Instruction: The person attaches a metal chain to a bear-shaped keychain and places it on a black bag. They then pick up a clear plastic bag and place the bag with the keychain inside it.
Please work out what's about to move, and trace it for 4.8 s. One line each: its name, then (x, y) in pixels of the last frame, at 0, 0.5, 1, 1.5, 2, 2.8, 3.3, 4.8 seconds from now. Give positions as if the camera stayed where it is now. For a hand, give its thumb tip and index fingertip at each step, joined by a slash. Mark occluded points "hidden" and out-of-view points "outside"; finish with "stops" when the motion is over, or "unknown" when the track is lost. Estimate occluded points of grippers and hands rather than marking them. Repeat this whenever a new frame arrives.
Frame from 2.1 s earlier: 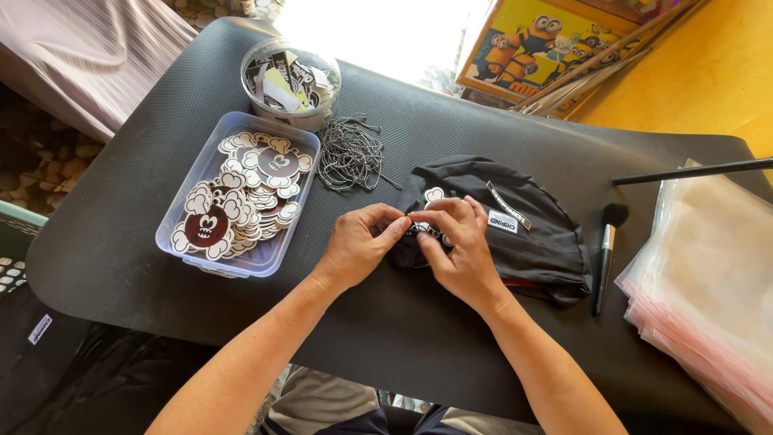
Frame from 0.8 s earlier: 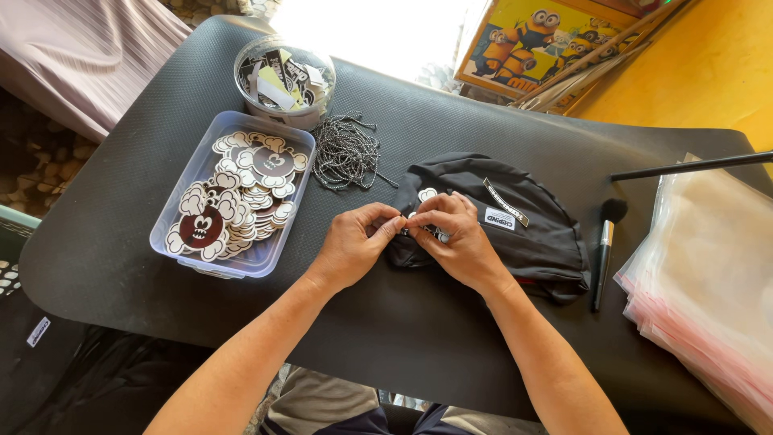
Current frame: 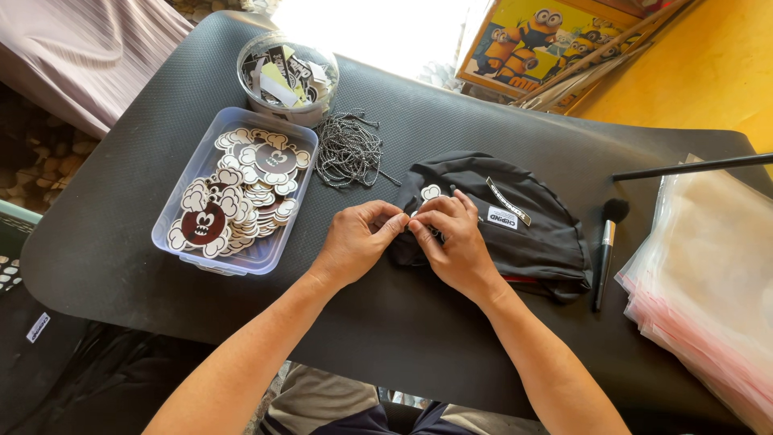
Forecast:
thin dark chain: (409, 221) (408, 221) (408, 222) (416, 226) (423, 229) (444, 214) (449, 212) (435, 205)
left hand: (404, 216)/(405, 218) (404, 217)/(406, 219) (404, 222)/(402, 221) (409, 232)/(413, 229) (415, 231)/(412, 230) (439, 217)/(438, 216) (436, 216)/(432, 216) (441, 218)/(441, 215)
right hand: (411, 224)/(411, 226) (403, 237)/(411, 229) (411, 226)/(413, 227) (418, 225)/(422, 223) (446, 246)/(451, 226) (447, 230)/(449, 222) (470, 205)/(461, 198) (454, 220)/(433, 208)

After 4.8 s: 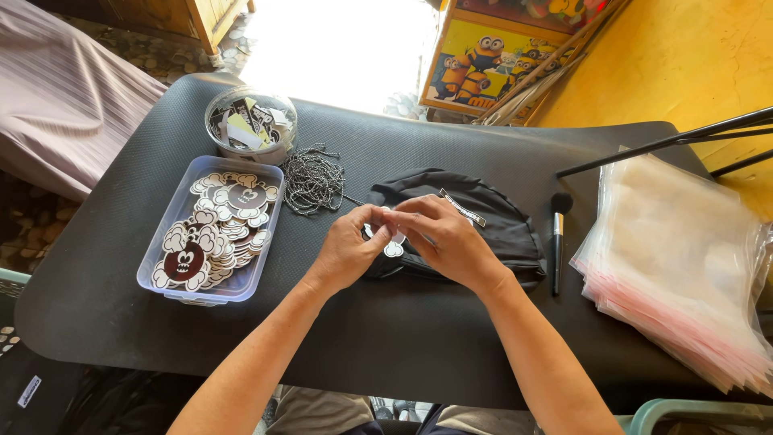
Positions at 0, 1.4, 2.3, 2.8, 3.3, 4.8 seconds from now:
thin dark chain: (388, 215) (396, 226) (386, 228) stops
left hand: (396, 227)/(397, 224) (386, 233)/(387, 227) (386, 234)/(384, 227) (387, 232)/(380, 229) (382, 235)/(379, 232) (378, 234)/(377, 228)
right hand: (404, 226)/(383, 217) (410, 222)/(406, 232) (387, 234)/(381, 221) (382, 240)/(374, 226) (379, 247)/(376, 225) (380, 236)/(383, 232)

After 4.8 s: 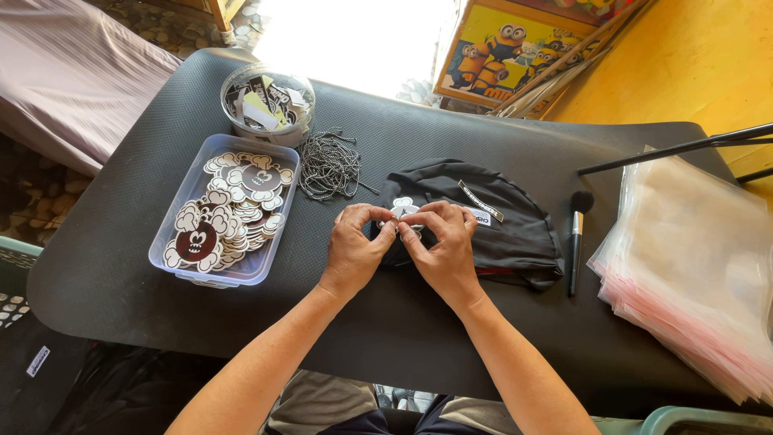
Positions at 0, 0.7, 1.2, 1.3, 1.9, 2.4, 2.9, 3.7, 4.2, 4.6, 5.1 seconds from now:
bear-shaped keychain tag: (405, 216) (403, 216) (404, 215) (404, 215) (404, 216) (404, 216) (405, 218) (411, 226) stops
right hand: (398, 227)/(401, 223) (398, 225)/(400, 221) (404, 221)/(404, 220) (405, 220)/(405, 220) (406, 221)/(406, 222) (403, 221)/(403, 223) (399, 223)/(400, 218) (412, 221)/(411, 217) (416, 211)/(413, 204) (412, 210)/(411, 199) (404, 213)/(405, 209)

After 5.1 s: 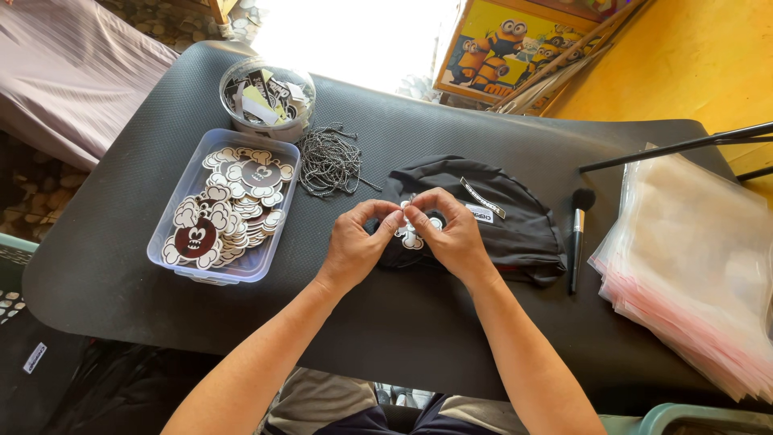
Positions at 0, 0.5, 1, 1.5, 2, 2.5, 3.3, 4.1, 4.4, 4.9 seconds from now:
right hand: (406, 210)/(407, 206) (405, 210)/(404, 212) (403, 215)/(400, 206) (401, 215)/(401, 205) (400, 211)/(396, 199) (397, 226)/(397, 219) (404, 218)/(390, 206) (404, 211)/(391, 197) (406, 202)/(397, 196) (406, 201)/(402, 194)

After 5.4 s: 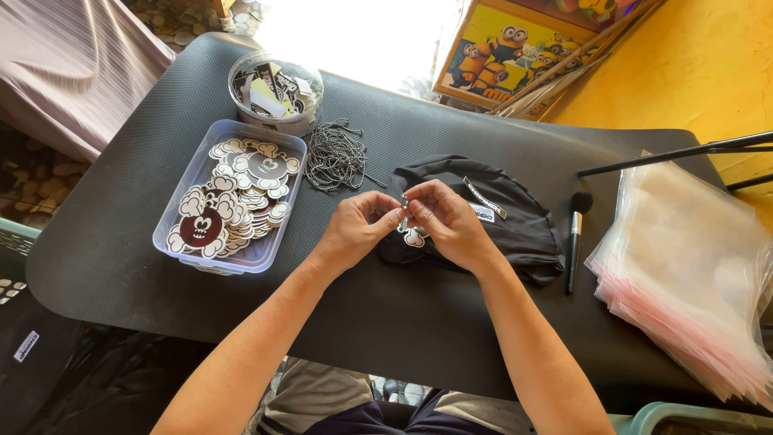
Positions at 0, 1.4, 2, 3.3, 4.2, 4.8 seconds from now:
right hand: (412, 204)/(406, 197) (406, 206)/(406, 202) (402, 209)/(400, 204) (394, 220)/(399, 207) (399, 220)/(403, 212) (401, 214)/(406, 196)

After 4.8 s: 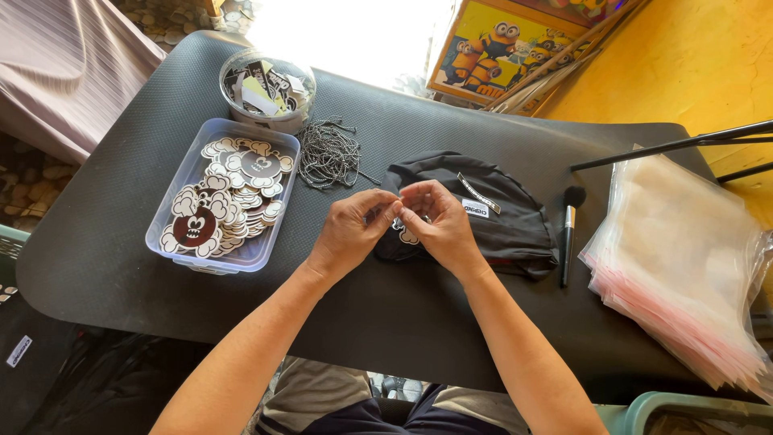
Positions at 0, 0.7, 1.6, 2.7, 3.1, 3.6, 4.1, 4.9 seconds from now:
bear-shaped keychain tag: (409, 226) (409, 226) (408, 225) (407, 225) (412, 226) (415, 225) (415, 227) (422, 200)
thin dark chain: (400, 202) (399, 201) (398, 208) (397, 211) (401, 210) (400, 210) (404, 210) (402, 218)
right hand: (395, 210)/(400, 193) (398, 209)/(399, 194) (406, 210)/(403, 196) (402, 219)/(397, 206) (414, 215)/(409, 202) (401, 224)/(398, 200) (412, 214)/(406, 201) (439, 222)/(444, 199)

